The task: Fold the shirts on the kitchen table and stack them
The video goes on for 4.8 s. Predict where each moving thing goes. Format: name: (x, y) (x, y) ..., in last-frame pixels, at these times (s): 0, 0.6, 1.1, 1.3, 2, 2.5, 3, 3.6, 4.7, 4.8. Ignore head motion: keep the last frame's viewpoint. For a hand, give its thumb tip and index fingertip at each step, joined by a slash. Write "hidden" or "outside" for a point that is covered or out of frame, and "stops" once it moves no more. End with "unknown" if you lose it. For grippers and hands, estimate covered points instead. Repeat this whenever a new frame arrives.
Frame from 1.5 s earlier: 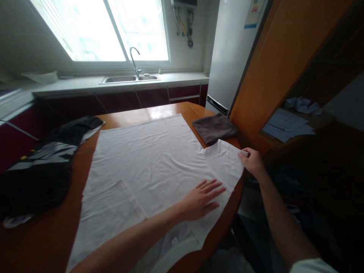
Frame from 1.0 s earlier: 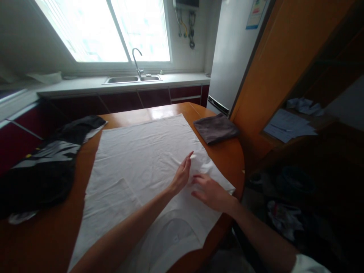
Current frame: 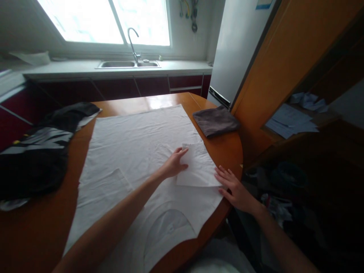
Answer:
white T-shirt: (145, 163) (153, 164) (154, 163) (153, 163) (150, 162) (154, 163) stops
left hand: (187, 166)/(188, 150) (145, 152)/(149, 145) (186, 197)/(192, 180) (185, 199)/(192, 182) stops
right hand: (220, 189)/(213, 174) (192, 150)/(189, 146) (189, 146)/(190, 148) (189, 146)/(190, 147) (200, 142)/(195, 138) (193, 157)/(195, 144) (182, 167)/(175, 157) (182, 160)/(178, 150) (176, 156)/(171, 147) (174, 159)/(169, 149)

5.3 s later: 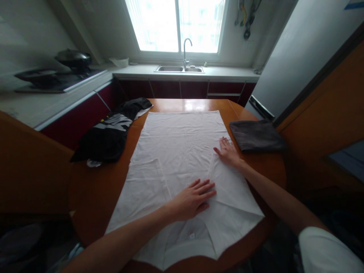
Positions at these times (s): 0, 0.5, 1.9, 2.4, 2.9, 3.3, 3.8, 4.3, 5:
left hand: (208, 206)/(218, 194) (208, 206)/(218, 193) (209, 200)/(217, 187) (209, 202)/(217, 188) (205, 201)/(214, 186) (153, 186)/(161, 175) (140, 196)/(142, 181) (139, 226)/(145, 205) (127, 254)/(135, 241)
right hand: (214, 148)/(220, 140) (218, 152)/(219, 142) (232, 176)/(230, 162) (237, 199)/(232, 180) (238, 199)/(232, 181) (225, 177)/(224, 165) (235, 180)/(237, 168) (226, 212)/(220, 196) (237, 236)/(227, 224)

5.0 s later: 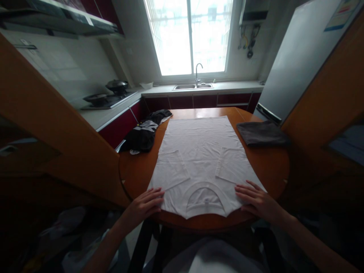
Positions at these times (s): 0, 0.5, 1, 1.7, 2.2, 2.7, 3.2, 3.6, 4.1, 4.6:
white T-shirt: (200, 155) (201, 156) (203, 157) (201, 144) (201, 141) stops
left hand: (159, 208)/(164, 202) (149, 197)/(160, 193) (149, 198)/(156, 197) (154, 155)/(153, 155) (163, 149)/(161, 150) (165, 144)/(163, 144) (166, 144)/(165, 144) (182, 141)/(182, 140) (186, 139)/(185, 138) (202, 147)/(202, 141)
right hand: (242, 206)/(233, 195) (257, 191)/(248, 187) (259, 191)/(254, 191) (245, 145)/(245, 148) (236, 143)/(236, 145) (233, 139)/(233, 141) (232, 139)/(232, 142) (217, 137)/(218, 139) (213, 137)/(214, 138) (204, 145)/(206, 139)

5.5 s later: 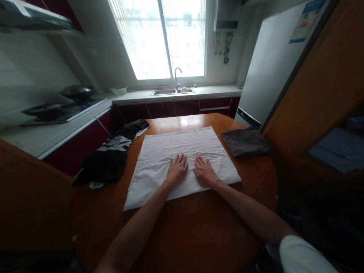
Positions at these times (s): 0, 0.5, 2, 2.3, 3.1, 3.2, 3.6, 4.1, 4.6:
left hand: (186, 164)/(186, 156) (195, 170)/(195, 161) (195, 171)/(195, 161) (183, 172)/(181, 162) (168, 173)/(167, 164) (165, 172)/(164, 164) (153, 174)/(151, 166) (158, 187)/(156, 176) (136, 207)/(137, 191)

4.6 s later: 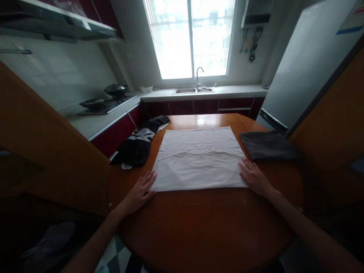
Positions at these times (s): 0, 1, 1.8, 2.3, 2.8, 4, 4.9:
white T-shirt: (201, 158) (201, 159) (202, 200) (202, 186) (201, 178) (200, 170) (198, 170)
left hand: (155, 190)/(157, 176) (148, 189)/(156, 183) (115, 239)/(123, 238) (130, 182)/(134, 182) (155, 168)/(154, 171) (160, 154)/(158, 157) (200, 164)/(201, 156)
right hand: (241, 173)/(238, 164) (255, 181)/(247, 180) (294, 222)/(285, 218) (264, 169)/(262, 168) (241, 162)/(243, 163) (235, 147)/(237, 151) (202, 163)/(202, 155)

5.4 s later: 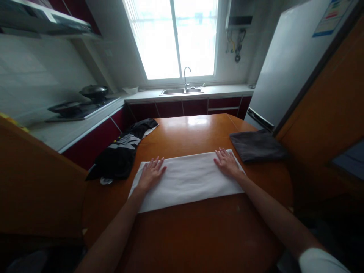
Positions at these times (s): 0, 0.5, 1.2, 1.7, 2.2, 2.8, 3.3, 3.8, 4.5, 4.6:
white T-shirt: (190, 179) (190, 179) (190, 179) (190, 179) (190, 179) (190, 179) (186, 179) (185, 179) (177, 180) (178, 180)
left hand: (164, 167)/(164, 159) (192, 179)/(194, 168) (163, 192)/(164, 179) (164, 188)/(162, 175) (208, 170)/(208, 160) unknown
right hand: (216, 159)/(217, 151) (197, 182)/(194, 170) (228, 180)/(228, 168) (230, 180)/(232, 168) (230, 180)/(231, 168) (231, 180)/(231, 169) (238, 167)/(240, 166) (229, 161)/(228, 155) (207, 173)/(208, 161) (207, 174)/(207, 163)

